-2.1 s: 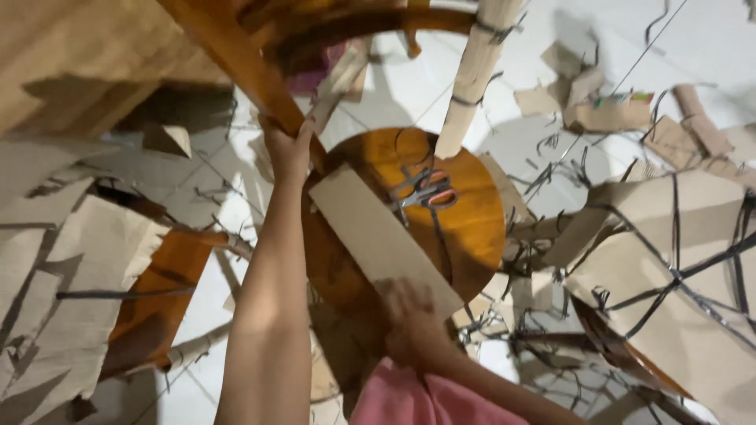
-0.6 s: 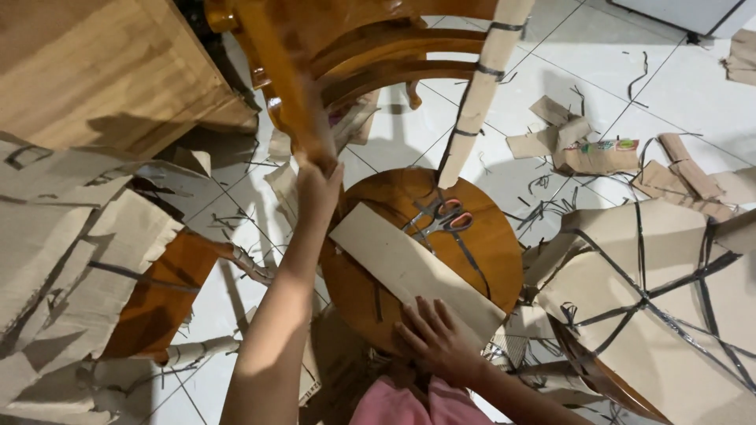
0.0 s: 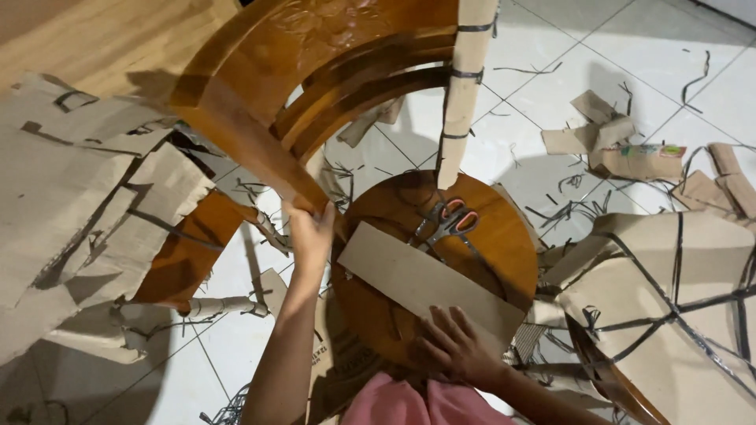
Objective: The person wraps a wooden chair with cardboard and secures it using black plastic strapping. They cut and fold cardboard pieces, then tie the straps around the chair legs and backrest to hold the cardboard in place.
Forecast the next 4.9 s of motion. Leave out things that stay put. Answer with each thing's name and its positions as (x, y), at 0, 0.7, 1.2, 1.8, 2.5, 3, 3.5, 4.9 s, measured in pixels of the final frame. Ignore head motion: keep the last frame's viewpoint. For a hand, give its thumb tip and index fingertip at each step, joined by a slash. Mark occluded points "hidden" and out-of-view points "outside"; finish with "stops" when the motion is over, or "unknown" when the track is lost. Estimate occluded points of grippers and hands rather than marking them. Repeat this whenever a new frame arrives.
left hand: (330, 202)/(303, 197) (322, 210)/(290, 205) (315, 206)/(286, 203) (314, 209)/(288, 199) (321, 168)/(304, 160) (321, 171)/(300, 162) (323, 158)/(304, 151) (336, 171)/(330, 182)
right hand: (423, 371)/(418, 338) (427, 366)/(413, 339) (423, 365)/(404, 338) (421, 349)/(410, 318) (393, 322)/(385, 295) (393, 336)/(380, 298) (406, 337)/(388, 296) (405, 232)/(396, 239)

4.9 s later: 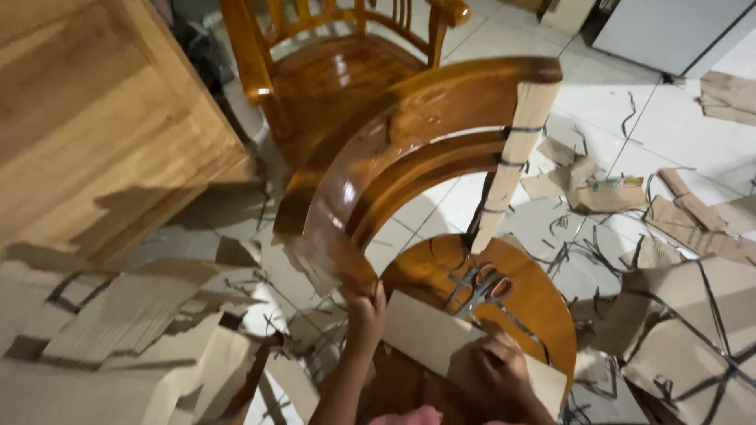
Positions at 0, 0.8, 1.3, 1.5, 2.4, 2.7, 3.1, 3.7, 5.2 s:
long brown cardboard strip: (463, 352) (463, 352) (463, 352) (463, 352) (463, 352) (455, 351) (471, 353) (434, 317) (389, 303)
short black plastic strap: (461, 287) (461, 287) (461, 287) (461, 287) (459, 280) (461, 290) (459, 289) (466, 273) (388, 209)
left hand: (381, 288)/(374, 298) (383, 314)/(357, 295) (393, 333)/(360, 306) (406, 331)/(376, 306) (426, 357)/(426, 336) (403, 343)/(372, 316) (406, 339)/(390, 322) (399, 317)/(387, 299) (346, 294)/(343, 285)
right hand: (481, 350)/(472, 359) (478, 355)/(471, 349) (475, 343)/(472, 345) (472, 339)/(473, 343) (466, 295)/(466, 302) (465, 310)/(469, 301) (451, 335)/(462, 309) (449, 293)/(457, 286) (393, 249)/(391, 253)

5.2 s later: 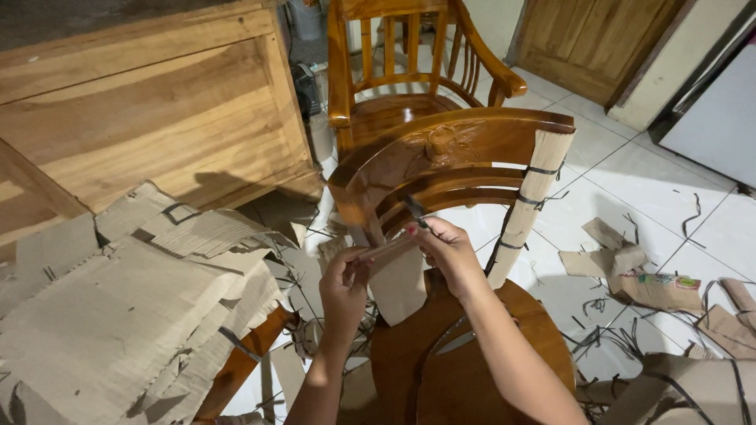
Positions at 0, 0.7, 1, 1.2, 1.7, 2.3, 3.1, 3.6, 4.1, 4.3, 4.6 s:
long brown cardboard strip: (397, 277) (390, 264) (380, 269) (382, 271) (382, 264) (376, 257) (380, 264) stops
short black plastic strap: (417, 216) (429, 209) (422, 198) (417, 199) (416, 206) (391, 231) (420, 231) (443, 215) (456, 223) (443, 219) (422, 218)
left hand: (365, 261)/(365, 251) (364, 239)/(348, 222) (360, 232)/(347, 220) (358, 231)/(346, 222) (353, 229)/(341, 222) (361, 233)/(355, 231) (378, 245)/(374, 241) (375, 245)/(372, 243) stops
right hand: (410, 227)/(407, 231) (389, 221)/(396, 204) (389, 214)/(402, 198) (384, 214)/(393, 206) (389, 219)/(406, 212) (375, 236)/(381, 217) (427, 240)/(418, 236) (459, 234)/(455, 223) (474, 234)/(469, 226) (457, 228)/(452, 221) (426, 226)/(420, 219)

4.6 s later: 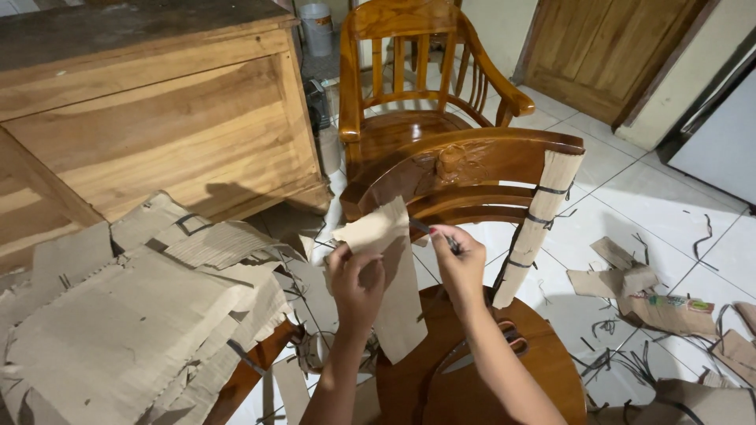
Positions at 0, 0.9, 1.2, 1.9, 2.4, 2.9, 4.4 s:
short black plastic strap: (428, 231) (423, 225) (425, 223) (411, 219) (342, 246) (373, 260) (373, 250)
left hand: (376, 260)/(376, 260) (360, 281)/(363, 286) (357, 285)/(361, 291) (344, 257)/(329, 232) (322, 265)/(332, 256) (339, 280)/(342, 273) (370, 269)/(375, 272)
right hand: (431, 239)/(426, 231) (427, 228)/(424, 214) (432, 219)/(426, 214) (410, 219)/(411, 210) (413, 233)/(410, 223) (370, 267)/(400, 252) (364, 254)/(383, 241)

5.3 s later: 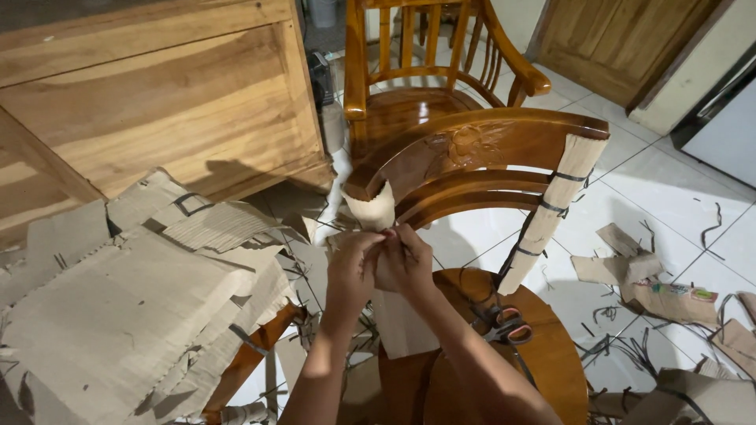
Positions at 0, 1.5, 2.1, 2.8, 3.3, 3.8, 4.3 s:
short black plastic strap: (385, 233) (382, 243) (383, 231) (373, 233) (381, 241) stops
left hand: (375, 246)/(383, 234) (379, 242)/(387, 235) (374, 265)/(369, 232) (360, 249)/(360, 245) (377, 257)/(382, 242) (362, 260)/(371, 253) (363, 243)/(375, 249)
right hand: (390, 233)/(382, 239) (394, 246)/(390, 243) (396, 237)/(385, 238) (390, 239)/(382, 236) (389, 248)/(383, 253) (393, 247)/(386, 245) (401, 243)/(401, 255)

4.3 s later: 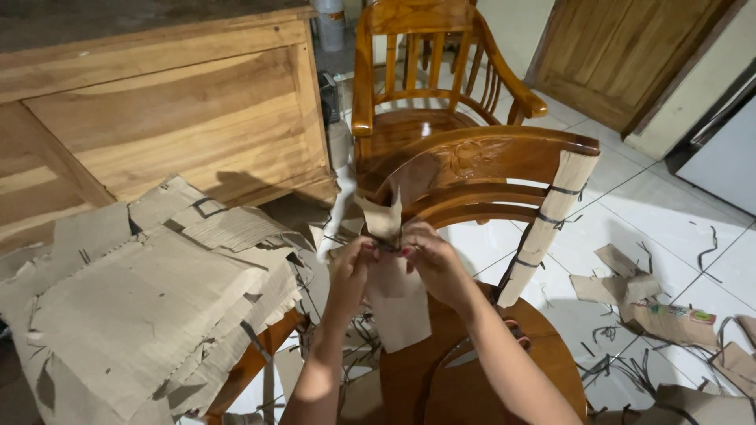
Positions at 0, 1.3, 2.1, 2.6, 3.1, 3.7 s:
short black plastic strap: (389, 247) (389, 235) (379, 238) (375, 238) (379, 238) (384, 237)
left hand: (370, 246)/(381, 254) (393, 244)/(397, 239) (374, 237)/(379, 235) (373, 261)/(361, 216) (376, 252)/(375, 260) (370, 252)/(376, 239)
right hand: (405, 247)/(405, 258) (394, 240)/(390, 245) (395, 247)/(384, 244) stops

